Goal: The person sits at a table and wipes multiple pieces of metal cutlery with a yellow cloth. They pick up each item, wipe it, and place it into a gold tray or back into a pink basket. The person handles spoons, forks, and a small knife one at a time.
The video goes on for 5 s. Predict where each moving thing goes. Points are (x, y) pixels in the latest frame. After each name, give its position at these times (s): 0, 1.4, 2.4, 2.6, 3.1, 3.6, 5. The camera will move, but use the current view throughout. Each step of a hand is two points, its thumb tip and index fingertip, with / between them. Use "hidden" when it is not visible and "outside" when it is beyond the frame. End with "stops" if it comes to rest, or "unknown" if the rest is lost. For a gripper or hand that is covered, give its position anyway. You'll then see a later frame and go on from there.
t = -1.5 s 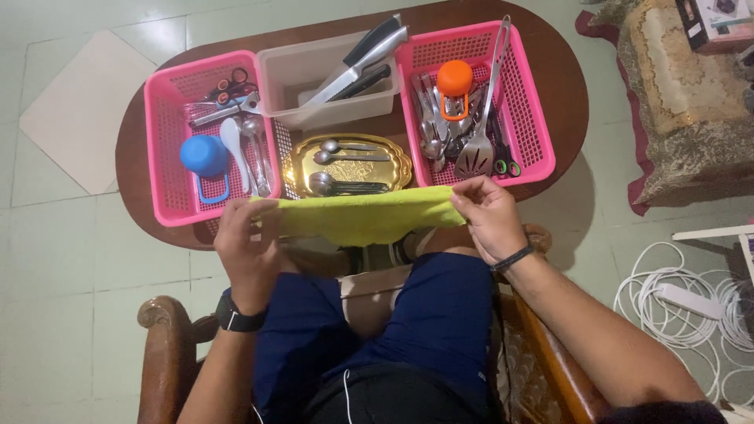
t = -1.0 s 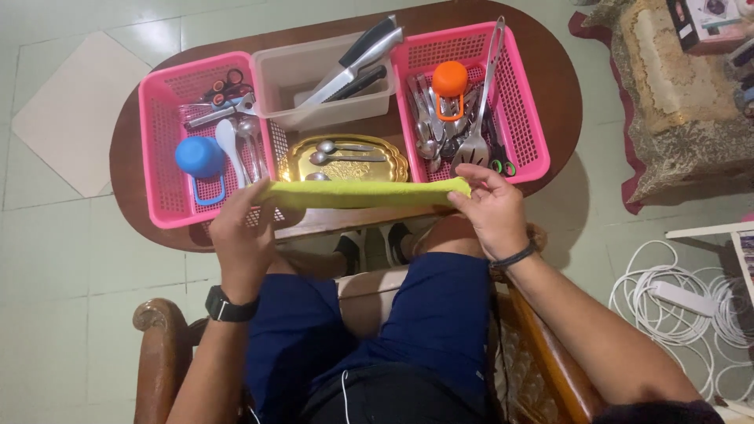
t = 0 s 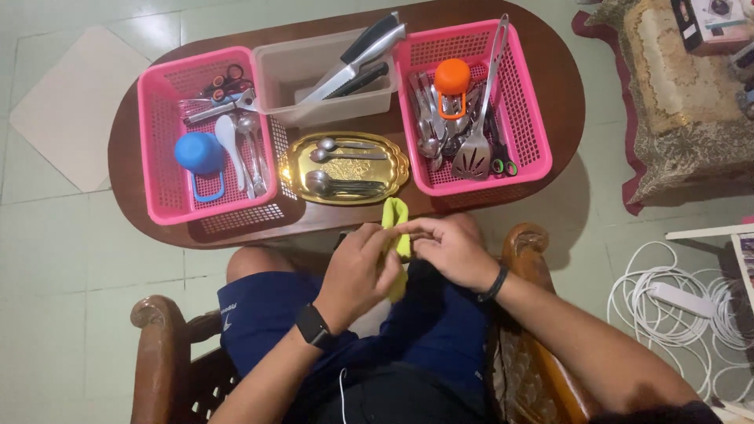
yellow cloth: (397, 236) (437, 237) (484, 169) (485, 170) (487, 162) (472, 168) (297, 302)
metal spoon: hidden hidden hidden hidden hidden (429, 129) (316, 277)
left hand: (396, 249)/(400, 234) (424, 239)/(434, 192) (437, 160)/(439, 157) (449, 159)/(438, 154) (442, 150)/(448, 140) (409, 129)/(405, 138) (314, 365)/(313, 357)
right hand: (417, 247)/(397, 227) (433, 224)/(423, 199) (497, 167)/(507, 154) (497, 169)/(504, 157) (500, 161)/(504, 149) (492, 166)/(494, 150) (302, 316)/(324, 307)

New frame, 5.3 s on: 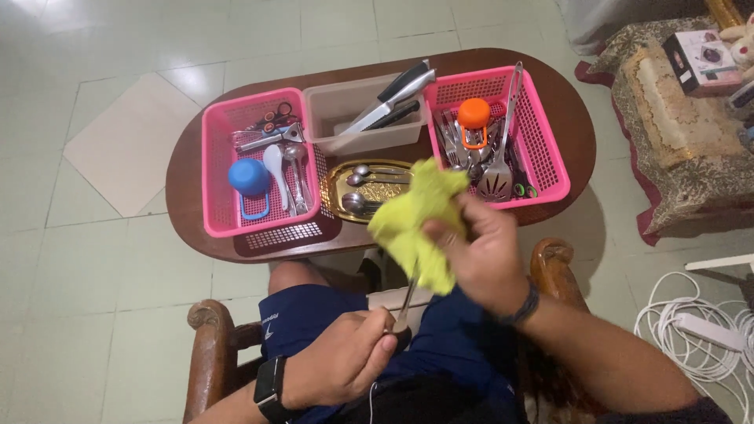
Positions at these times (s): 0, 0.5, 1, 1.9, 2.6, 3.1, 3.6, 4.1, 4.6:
yellow cloth: (419, 221) (376, 278) (404, 223) (375, 280) (378, 228) (392, 229) stops
metal spoon: (410, 294) (383, 243) (385, 264) (343, 261) (371, 249) (376, 258) stops
left hand: (393, 342)/(379, 346) (378, 308)/(387, 310) (376, 294)/(372, 296) (337, 276)/(332, 245) (356, 276)/(363, 263) (371, 285)/(369, 281) (366, 280)/(364, 276) (367, 280)/(366, 272) (370, 278)/(371, 270)
right hand: (425, 227)/(424, 211) (380, 301)/(403, 299) (407, 230)/(409, 219) (387, 303)/(393, 298) (377, 249)/(385, 244) (383, 243)/(398, 249) (394, 229)/(399, 235) (405, 218)/(399, 213) (405, 216)/(394, 217)

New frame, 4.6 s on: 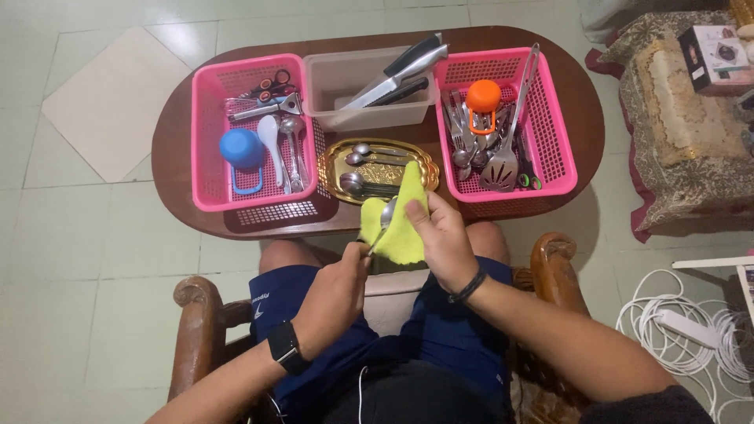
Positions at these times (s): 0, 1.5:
right hand: (411, 204)/(398, 203) (386, 230)/(402, 230)

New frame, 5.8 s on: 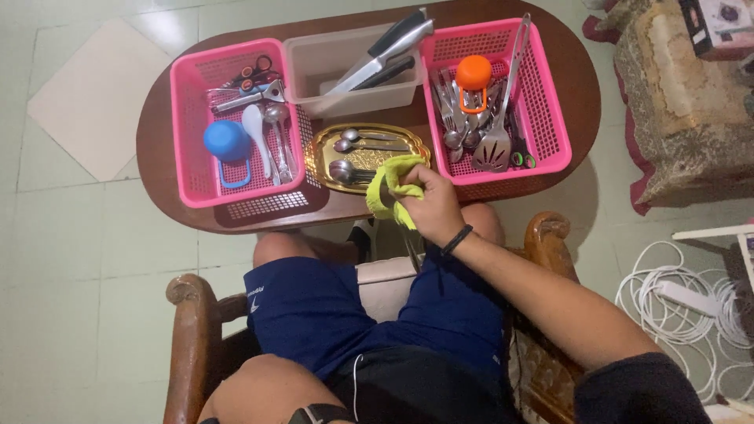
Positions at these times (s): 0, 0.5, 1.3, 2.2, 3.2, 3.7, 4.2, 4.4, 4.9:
yellow cloth: (392, 188) (392, 187) (351, 228) (350, 234) (353, 251) (429, 232) (426, 226) stops
metal spoon: (402, 226) (396, 222) (359, 243) (359, 241) (339, 260) (336, 220) (366, 176) stops
right hand: (392, 187)/(400, 187) (389, 186)/(402, 184) (351, 254)/(359, 243) (349, 249)/(351, 240) (362, 269)/(363, 270) (443, 252)/(426, 239) (437, 247)/(424, 232) stops

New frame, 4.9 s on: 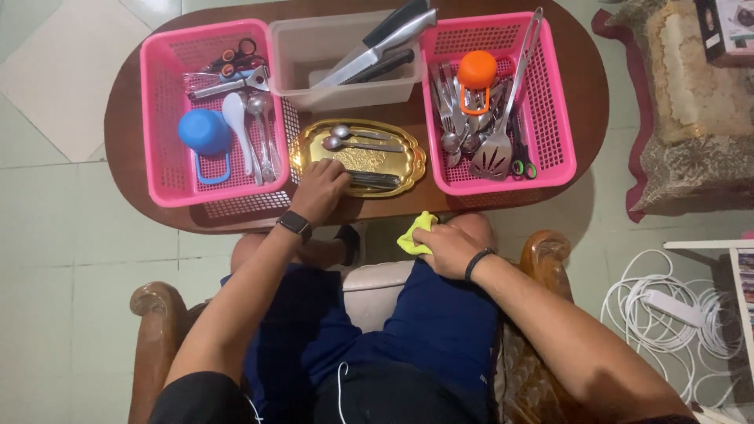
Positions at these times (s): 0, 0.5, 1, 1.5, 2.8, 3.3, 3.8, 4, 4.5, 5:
yellow cloth: (416, 233) (429, 192) (550, 153) (554, 146) (476, 179) (353, 261) (361, 250) (375, 235) (389, 247) (394, 235)
metal spoon: hidden hidden hidden hidden (439, 177) (367, 252) (338, 280) (341, 271) (326, 261) (352, 290)
left hand: (350, 183)/(344, 185) (362, 182)/(358, 183) (440, 160)/(436, 155) (462, 144)/(462, 147) (412, 192)/(413, 195) (351, 298)/(347, 307) (320, 317)/(308, 320) (314, 309)/(308, 318) (302, 317)/(319, 320) (321, 349)/(334, 347)
right hand: (424, 256)/(414, 242) (421, 221)/(426, 204) (547, 153)/(554, 154) (545, 149)/(549, 149) (496, 166)/(489, 163) (350, 287)/(352, 277) (358, 253)/(357, 246) (373, 232)/(372, 227) (390, 284)/(385, 253) (384, 265)/(377, 242)

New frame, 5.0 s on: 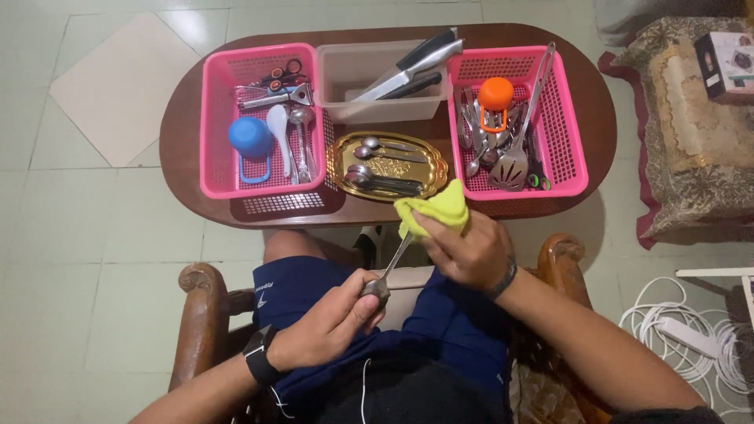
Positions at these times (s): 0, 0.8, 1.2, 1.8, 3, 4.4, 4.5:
yellow cloth: (434, 212) (402, 244) (419, 230) (397, 275) (431, 207) (403, 244) (402, 241)
metal spoon: (397, 256) (398, 251) (411, 252) (345, 322) (372, 249) (390, 269) (390, 271)
left hand: (375, 298)/(381, 303) (386, 290)/(377, 303) (380, 303)/(389, 279) (368, 319)/(368, 308) (365, 260)/(368, 289) (387, 285)/(387, 301) (385, 281)/(385, 301)
right hand: (423, 239)/(418, 217) (405, 241)/(404, 237) (424, 210)/(421, 207) (402, 245)/(399, 251) (451, 192)/(450, 192) (417, 227)/(420, 226) (403, 242)/(406, 238)

